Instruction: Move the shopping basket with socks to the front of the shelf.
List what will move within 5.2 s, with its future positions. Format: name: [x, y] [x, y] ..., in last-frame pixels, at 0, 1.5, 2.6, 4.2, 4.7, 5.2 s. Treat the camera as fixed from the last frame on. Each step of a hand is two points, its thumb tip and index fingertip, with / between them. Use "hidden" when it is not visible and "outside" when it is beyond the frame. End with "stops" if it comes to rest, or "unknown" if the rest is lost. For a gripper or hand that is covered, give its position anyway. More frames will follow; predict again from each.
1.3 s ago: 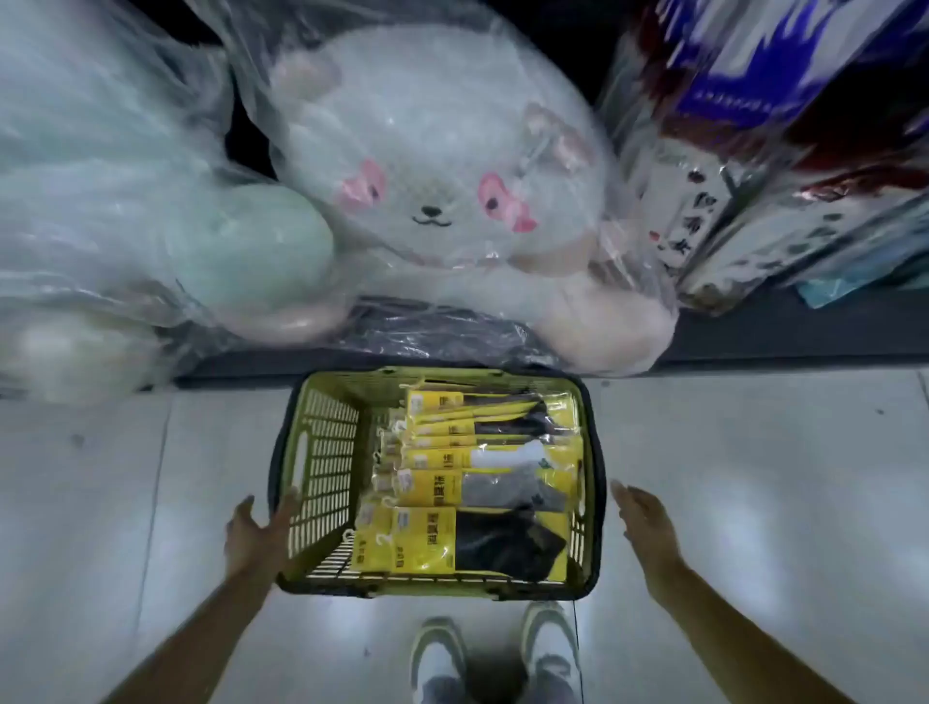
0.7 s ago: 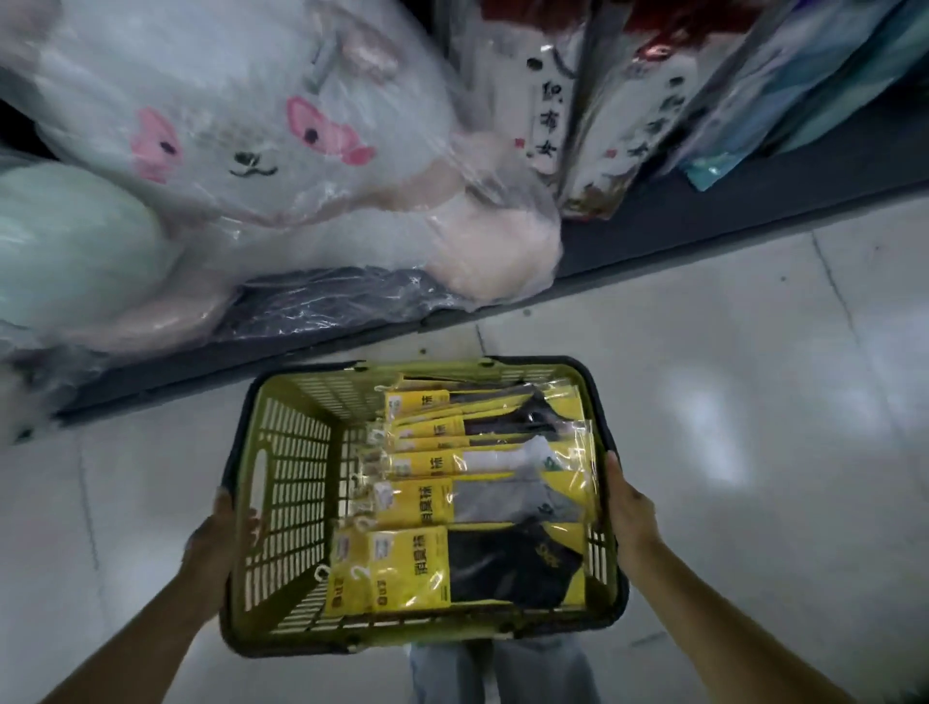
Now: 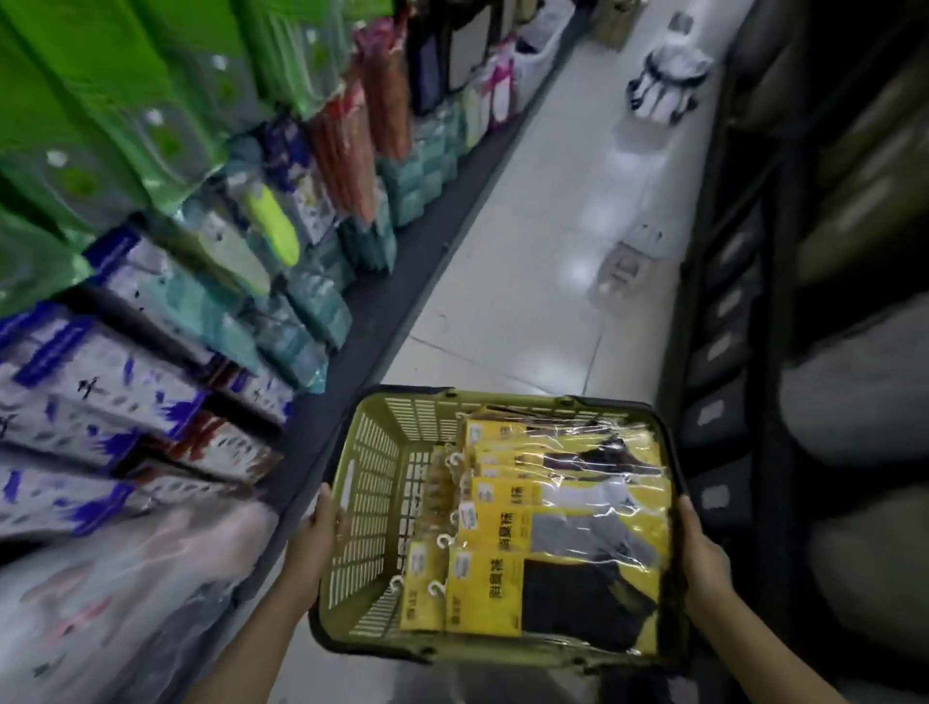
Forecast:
green shopping basket: [496, 525] [622, 49] outside outside outside [597, 45]
yellow pack of black socks: [552, 599] [634, 81] outside outside outside [609, 50]
yellow pack of grey socks: [559, 536] [644, 67] outside outside outside [595, 48]
yellow pack of white socks: [563, 495] [651, 57] outside outside outside [586, 46]
left hand: [330, 480]/[348, 523] outside/[548, 21] outside outside [596, 5]/[605, 10] [579, 56]/[585, 66]
right hand: [674, 496]/[652, 529] [713, 48]/[697, 75] outside outside unknown

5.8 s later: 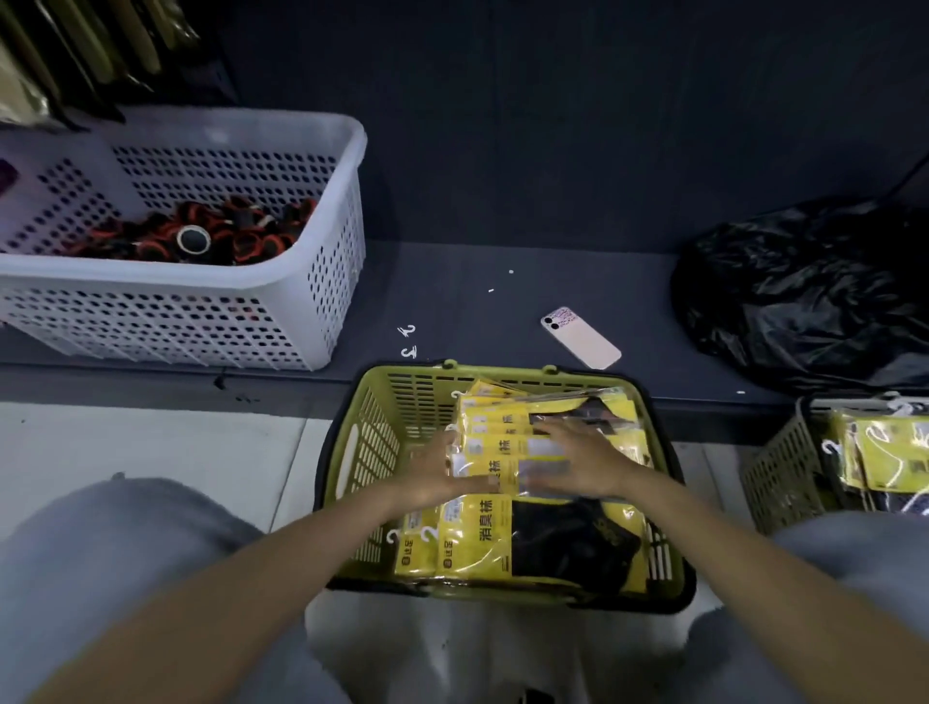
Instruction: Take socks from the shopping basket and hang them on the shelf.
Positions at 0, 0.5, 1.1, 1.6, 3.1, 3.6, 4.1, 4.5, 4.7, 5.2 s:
yellow pack of black socks: [541, 540] [543, 511] [524, 322] [282, 23] outside outside hidden hidden hidden hidden
yellow pack of grey socks: [530, 476] [513, 443] [431, 321] [184, 53] [216, 79] [298, 77] [337, 9] [336, 12] outside outside
yellow pack of white socks: [540, 446] hidden hidden hidden hidden [249, 108] [200, 127] [213, 135] [244, 143] [348, 127]
left hand: [498, 477]/[460, 425] [470, 491]/[443, 443] [477, 264]/[479, 257] outside/[204, 22] outside outside outside outside outside outside
right hand: [520, 478]/[530, 415] [517, 492]/[529, 455] [525, 287]/[518, 275] outside outside outside outside outside outside outside

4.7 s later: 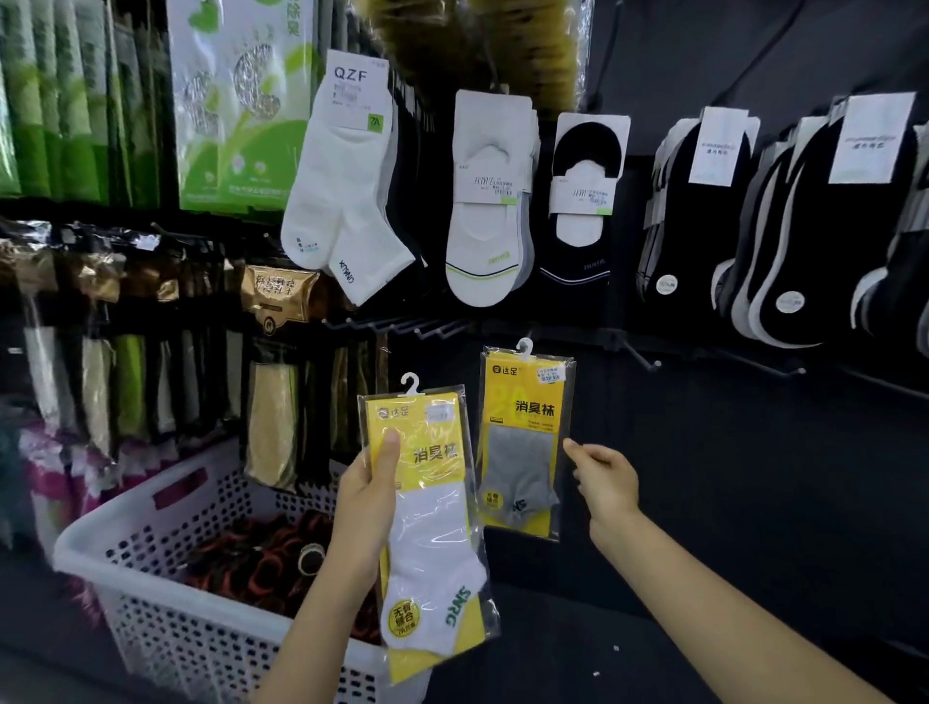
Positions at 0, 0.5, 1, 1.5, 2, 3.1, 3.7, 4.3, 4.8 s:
yellow pack of white socks: [427, 530] [511, 525] [528, 477] [515, 437] [498, 426] [498, 426] [498, 426] [498, 426] hidden
yellow pack of black socks: hidden hidden hidden hidden hidden outside [647, 655] [541, 512] [529, 471]
yellow pack of black socks: hidden hidden hidden hidden hidden hidden [590, 615] [489, 477] [414, 489]
yellow pack of black socks: hidden hidden hidden hidden hidden hidden hidden [456, 459] [364, 459]
left hand: [397, 430]/[418, 433] [476, 448]/[493, 443] [486, 449]/[499, 432] [489, 487]/[488, 470] outside outside [619, 602]/[605, 575] [489, 435]/[491, 436] [392, 423]/[401, 422]
right hand: [566, 441]/[572, 448] [534, 456]/[527, 455] [543, 405]/[539, 413] [542, 411]/[545, 422] outside outside [673, 629]/[663, 617] [576, 434]/[575, 428] [542, 395]/[545, 391]

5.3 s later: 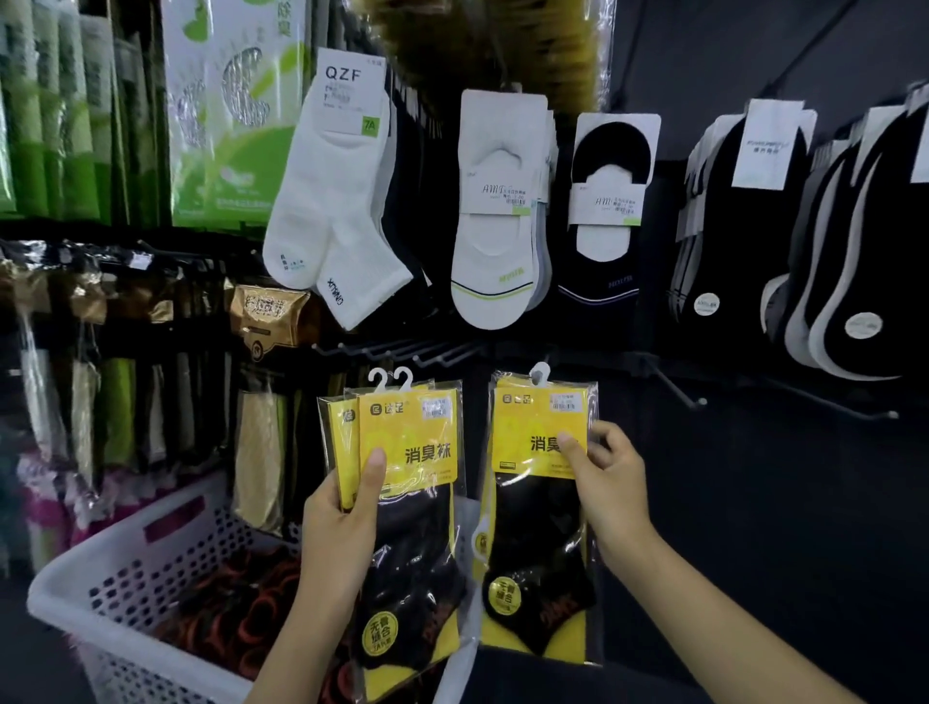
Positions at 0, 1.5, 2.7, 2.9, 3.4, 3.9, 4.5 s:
yellow pack of black socks: [540, 518] [497, 476] hidden hidden hidden hidden hidden
yellow pack of black socks: [411, 537] [563, 520] [543, 390] hidden hidden hidden hidden
yellow pack of black socks: [341, 479] [402, 548] [546, 536] [538, 522] [536, 486] [513, 461] [513, 461]
left hand: [376, 453]/[392, 465] [371, 461]/[387, 464] [493, 499]/[498, 465] [486, 497]/[494, 464] [499, 571]/[493, 531] outside outside
right hand: [560, 431]/[565, 429] [574, 433]/[571, 432] [583, 476]/[572, 474] [569, 455]/[557, 456] [584, 551]/[589, 543] outside outside

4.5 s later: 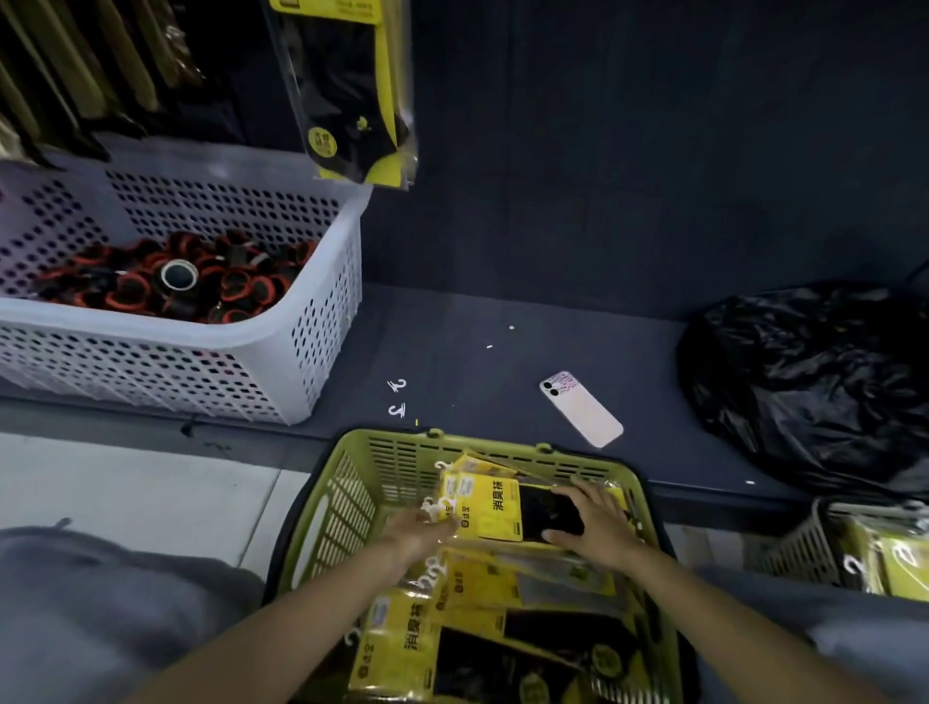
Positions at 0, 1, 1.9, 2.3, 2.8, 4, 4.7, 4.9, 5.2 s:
yellow pack of black socks: [530, 512] [475, 340] hidden outside hidden hidden hidden hidden hidden
yellow pack of black socks: hidden [436, 380] [75, 82] [82, 87] [194, 140] [245, 165] [311, 123] [335, 70] [333, 64]
yellow pack of black socks: hidden [419, 386] [54, 137] [56, 152] [165, 179] [233, 97] [231, 166] [177, 160] [162, 160]
left hand: [462, 519]/[439, 519] [456, 330]/[457, 310] outside outside outside [204, 34]/[201, 27] outside outside outside
right hand: [540, 529]/[551, 484] [505, 334]/[495, 338] outside outside [288, 5]/[279, 31] outside outside outside outside

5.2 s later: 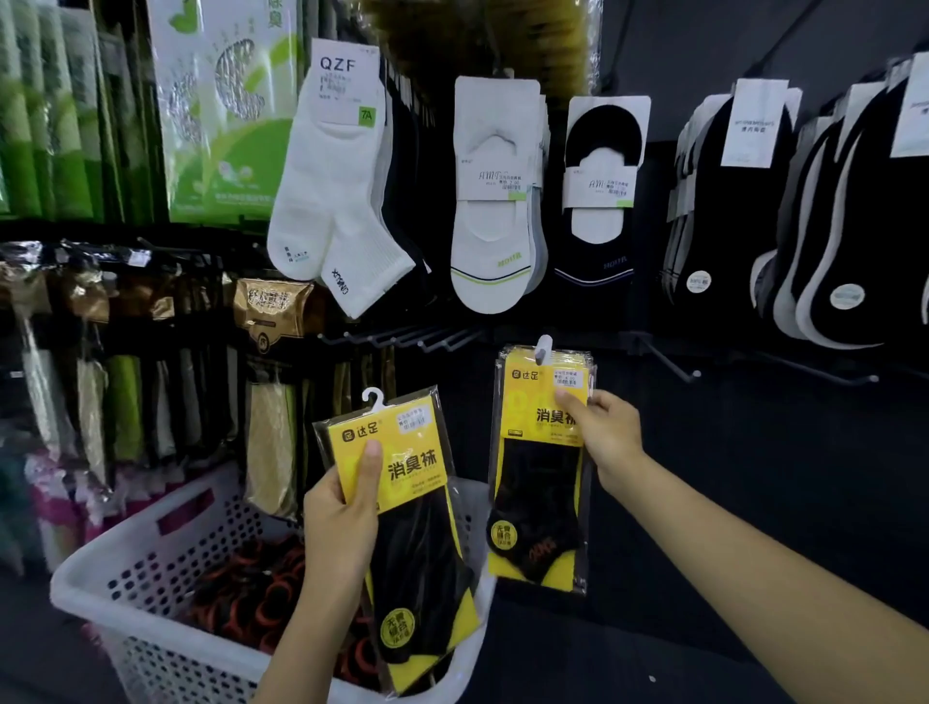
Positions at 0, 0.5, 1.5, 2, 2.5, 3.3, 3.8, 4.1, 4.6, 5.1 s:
yellow pack of black socks: [540, 470] [546, 436] hidden hidden hidden hidden hidden hidden hidden hidden
yellow pack of black socks: [404, 537] [478, 560] [543, 463] [521, 446] [521, 446] [521, 446] [521, 446] [521, 446] [521, 446] hidden
yellow pack of grey socks: hidden hidden hidden outside outside outside outside [682, 675] [576, 503] [540, 452]
white and grey sock packs: hidden hidden hidden hidden hidden outside outside [542, 649] [399, 545] [418, 558]
left hand: [376, 444]/[399, 453] [463, 462]/[475, 463] [517, 508]/[489, 472] outside/[574, 676] outside outside outside/[633, 654] [588, 568]/[571, 542] [374, 451]/[384, 487] [391, 467]/[409, 470]
right hand: [557, 390]/[561, 392] [542, 456]/[530, 457] [564, 419]/[572, 430] outside outside outside outside [674, 556]/[663, 541] [579, 407]/[583, 414] [577, 434]/[602, 440]

